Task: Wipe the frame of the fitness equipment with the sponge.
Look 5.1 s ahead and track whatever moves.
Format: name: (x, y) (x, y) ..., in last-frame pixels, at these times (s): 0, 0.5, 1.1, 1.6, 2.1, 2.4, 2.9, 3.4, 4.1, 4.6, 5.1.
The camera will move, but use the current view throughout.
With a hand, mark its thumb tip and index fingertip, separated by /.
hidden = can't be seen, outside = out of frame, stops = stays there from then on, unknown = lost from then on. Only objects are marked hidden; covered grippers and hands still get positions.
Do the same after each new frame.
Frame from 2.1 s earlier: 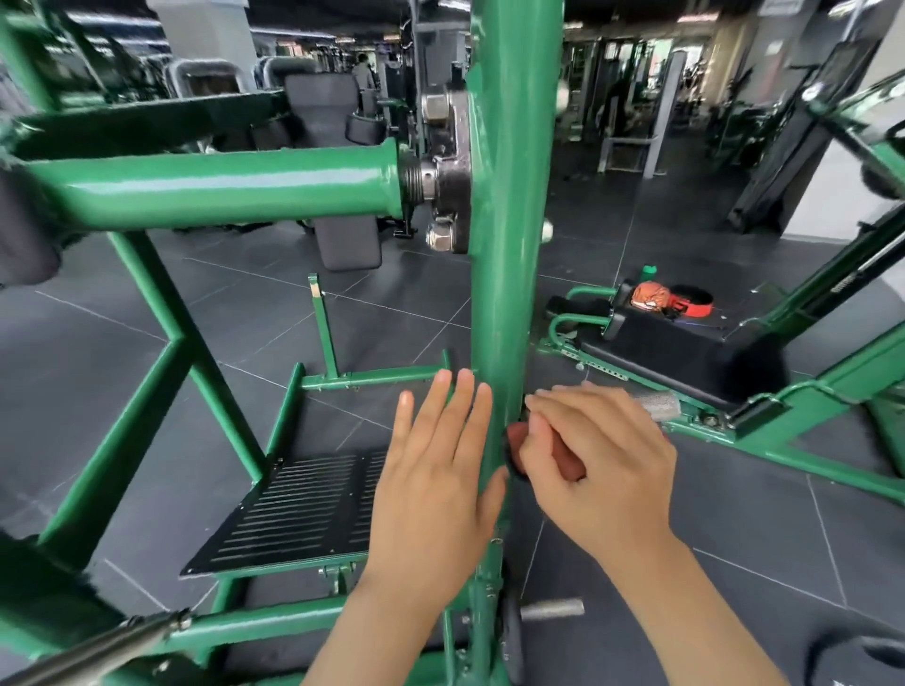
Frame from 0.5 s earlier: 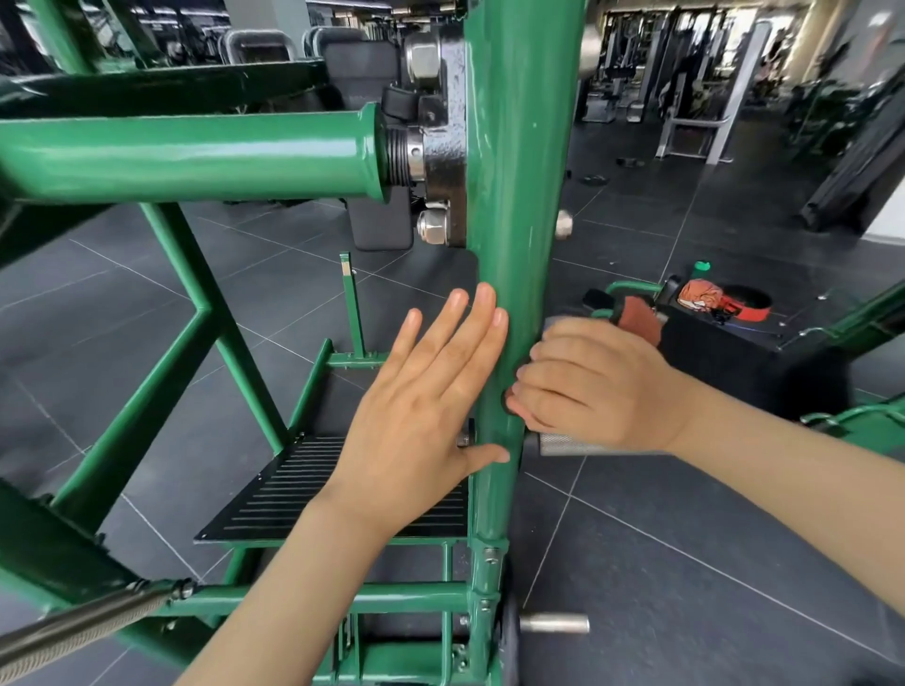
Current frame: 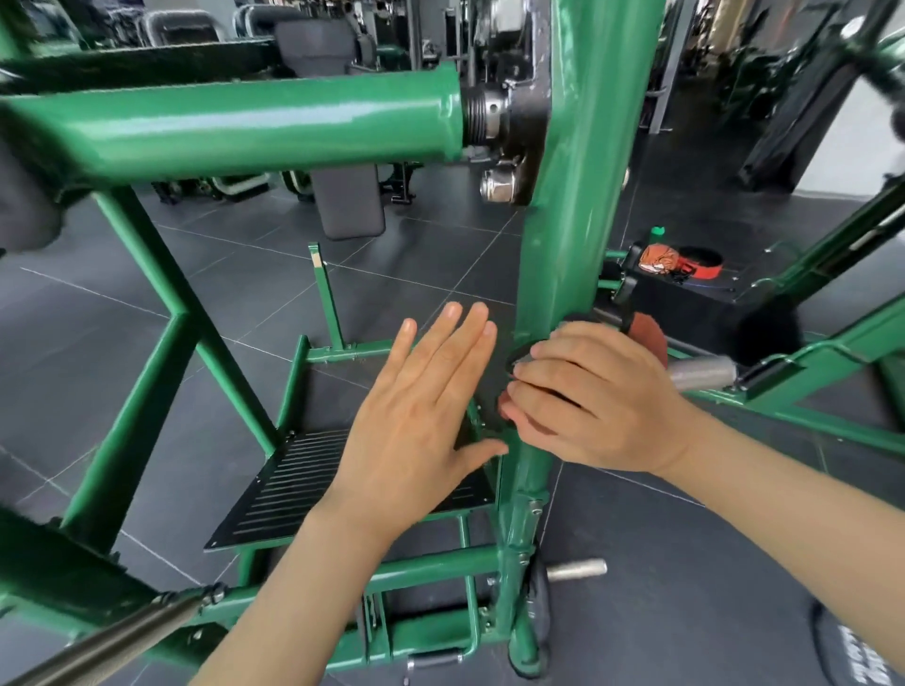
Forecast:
red and gray sponge: (643, 339) (523, 500) (481, 557) (421, 578) (421, 580) (450, 576) (463, 577) (449, 576) (429, 585) (417, 591) (427, 599)
left hand: (502, 442)/(478, 321) (375, 534)/(373, 451) (391, 574)/(384, 526) (394, 591)/(381, 563) (396, 600)/(383, 571) (394, 594)/(381, 570) (401, 593)/(382, 568) (412, 590)/(392, 563) (395, 592)/(390, 568) stops
right hand: (505, 388)/(517, 381) (401, 500)/(414, 489) (408, 547)/(417, 539) (412, 565)/(421, 550) (412, 576)/(422, 557) (447, 571)/(452, 555) (459, 579)/(471, 558) (445, 573)/(450, 558) (425, 582)/(428, 566) (415, 586)/(413, 572) (422, 595)/(423, 583)

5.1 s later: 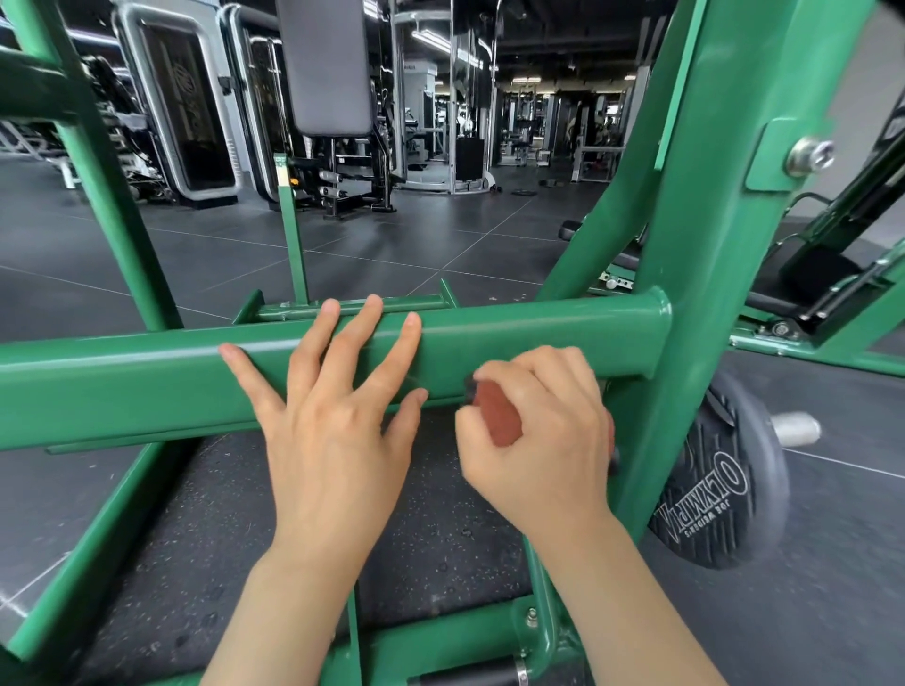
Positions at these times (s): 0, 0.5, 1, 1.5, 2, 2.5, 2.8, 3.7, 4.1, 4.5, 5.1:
red and gray sponge: (498, 412) (521, 379) (535, 380) (604, 364) (479, 353) (350, 385) (170, 428) (245, 401) (240, 431) (206, 413) (623, 338)
left hand: (412, 391)/(404, 318) (408, 394)/(405, 317) (408, 394)/(402, 315) (408, 395)/(400, 316) (270, 411)/(228, 325) (195, 415)/(111, 328) (135, 432)/outside (166, 450)/outside (173, 450)/(1, 314) (203, 451)/(53, 323) (488, 380)/(409, 295)
right hand: (486, 395)/(485, 373) (513, 356)/(506, 322) (537, 350)/(531, 318) (594, 348)/(601, 309) (462, 340)/(476, 292) (330, 370)/(321, 317) (146, 417)/(113, 358) (202, 405)/(215, 336) (221, 436)/(184, 345) (186, 418)/(159, 347) (599, 334)/(587, 267)

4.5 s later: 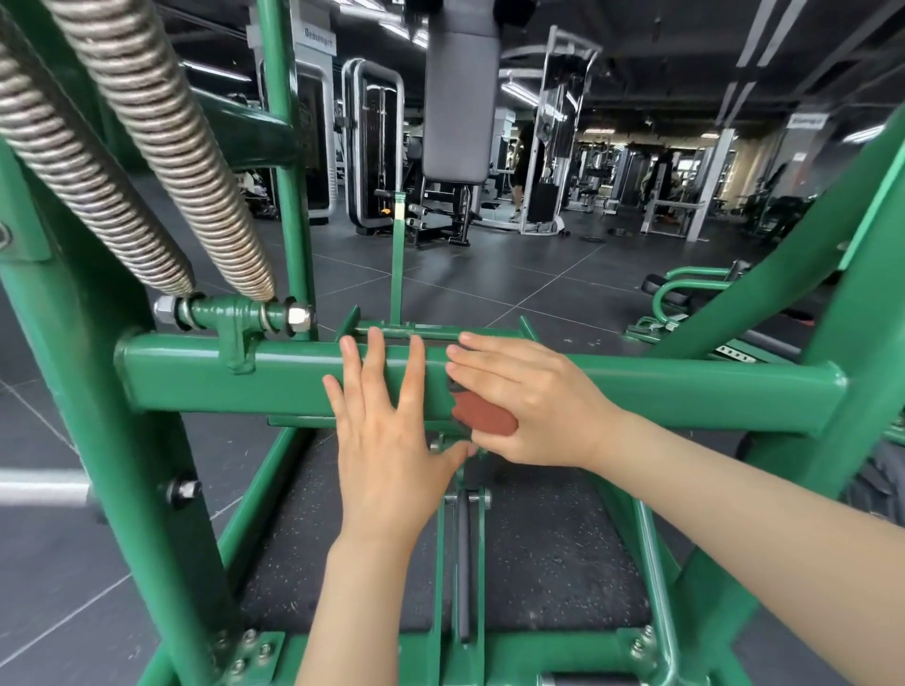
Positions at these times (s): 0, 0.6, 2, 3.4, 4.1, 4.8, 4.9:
red and gray sponge: (484, 412) (823, 401) outside outside (880, 385) outside outside
left hand: (467, 439)/(406, 335) (690, 418)/(628, 344) outside (781, 451)/(820, 374) (780, 469)/(773, 386) (777, 473)/(772, 390) (775, 481)/(773, 389)
right hand: (468, 413)/(458, 360) (800, 395)/(793, 343) outside outside (883, 365)/(858, 356) outside/(864, 368) (893, 445)/(832, 425)

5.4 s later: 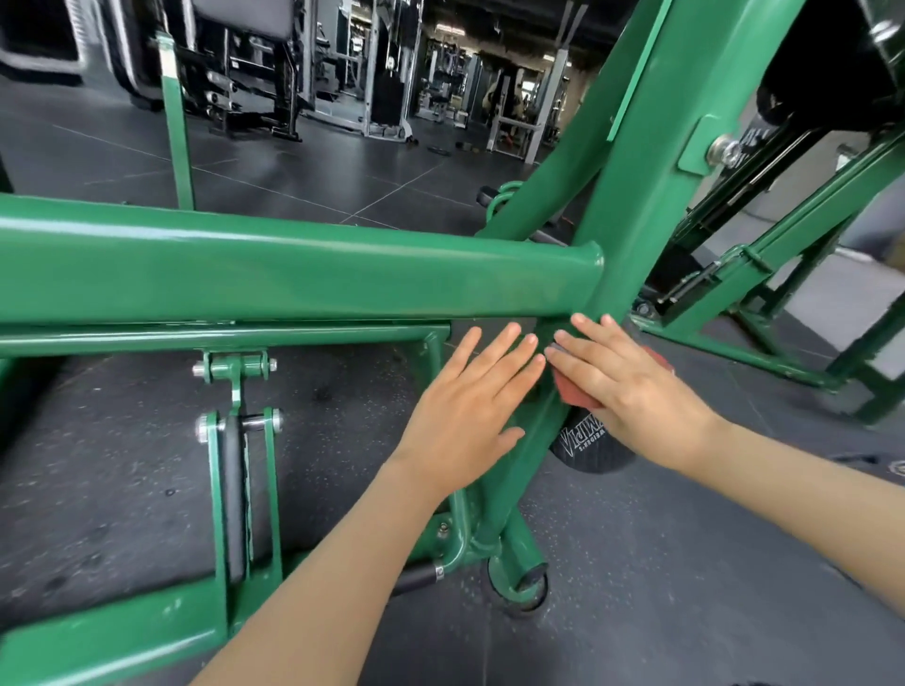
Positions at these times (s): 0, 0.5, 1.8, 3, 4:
red and gray sponge: (583, 388) (471, 483) (434, 431) (261, 414) (282, 509)
left hand: (515, 428)/(528, 350) (430, 537)/(413, 482) (430, 556)/(415, 506) (255, 518)/(233, 450) (250, 515)/(236, 450)
right hand: (588, 389)/(556, 342) (494, 505)/(460, 449) (465, 439)/(435, 410) (282, 430)/(257, 391) (304, 503)/(267, 487)

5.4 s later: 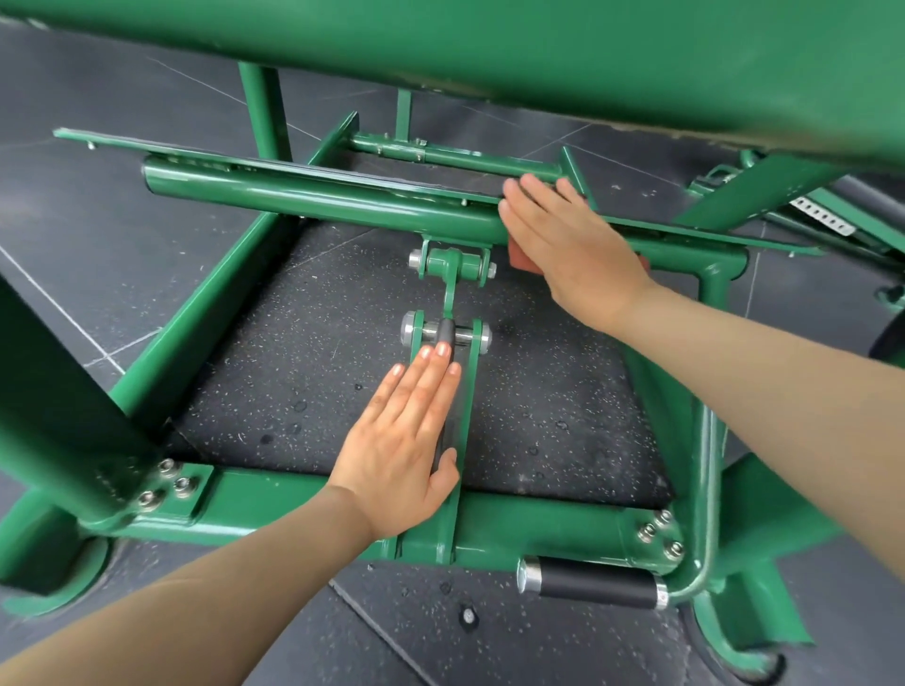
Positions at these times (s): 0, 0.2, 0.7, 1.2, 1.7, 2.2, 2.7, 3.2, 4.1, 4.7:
red and gray sponge: (525, 255) (481, 249) (468, 255) (283, 370) (331, 485) (320, 483) (322, 473) (341, 485) (283, 521) (280, 523)
left hand: (446, 449)/(444, 365) (444, 449)/(444, 364) (463, 451)/(453, 364) (243, 453)/(243, 378) (218, 538)/(228, 477) (218, 535)/(228, 479) (211, 533)/(216, 479) (213, 536)/(223, 483) stops
right hand: (564, 249)/(508, 196) (529, 238)/(461, 188) (509, 258)/(453, 196) (319, 357)/(273, 317) (364, 500)/(345, 448) (339, 521)/(334, 466) (341, 506)/(336, 462) (354, 513)/(341, 464) (304, 541)/(281, 497) (305, 527)/(274, 491)

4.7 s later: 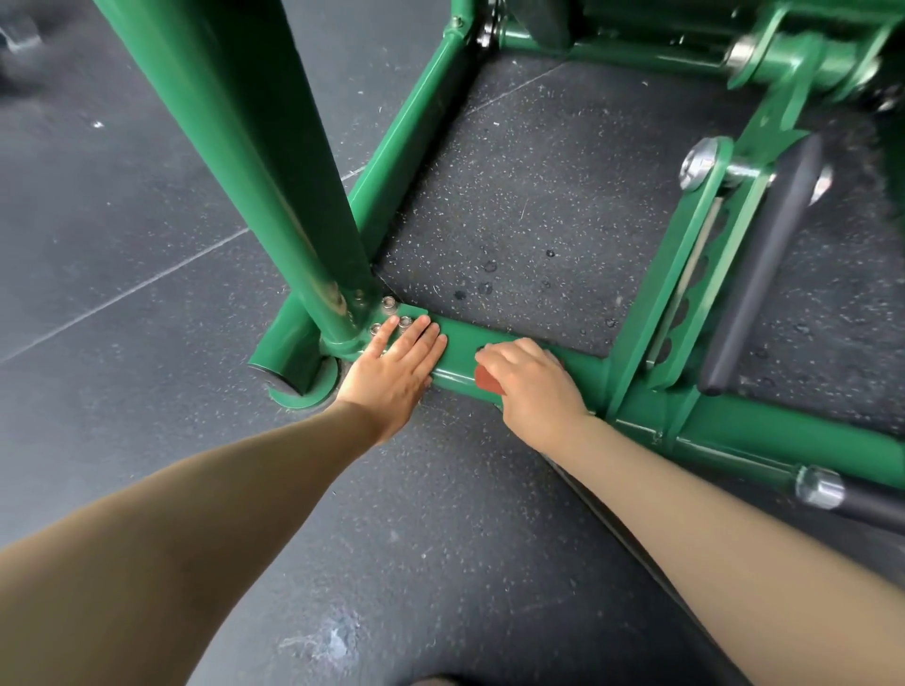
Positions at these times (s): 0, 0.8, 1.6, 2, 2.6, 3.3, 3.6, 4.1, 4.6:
red and gray sponge: (488, 376) (486, 358) (498, 357) (542, 363) (484, 354) (417, 344) (485, 328) (483, 325) (475, 311)
left hand: (431, 373)/(442, 325) (431, 374)/(442, 325) (433, 377)/(442, 326) (432, 375)/(442, 326) (431, 375)/(444, 325) (388, 391)/(372, 329) stops
right hand: (512, 385)/(482, 345) (470, 378)/(471, 363) (500, 359)/(497, 333) (547, 365)/(546, 338) (478, 379)/(474, 355) (421, 335)/(409, 312) (423, 346)/(407, 330) (419, 346)/(401, 327) (410, 332)/(395, 311)

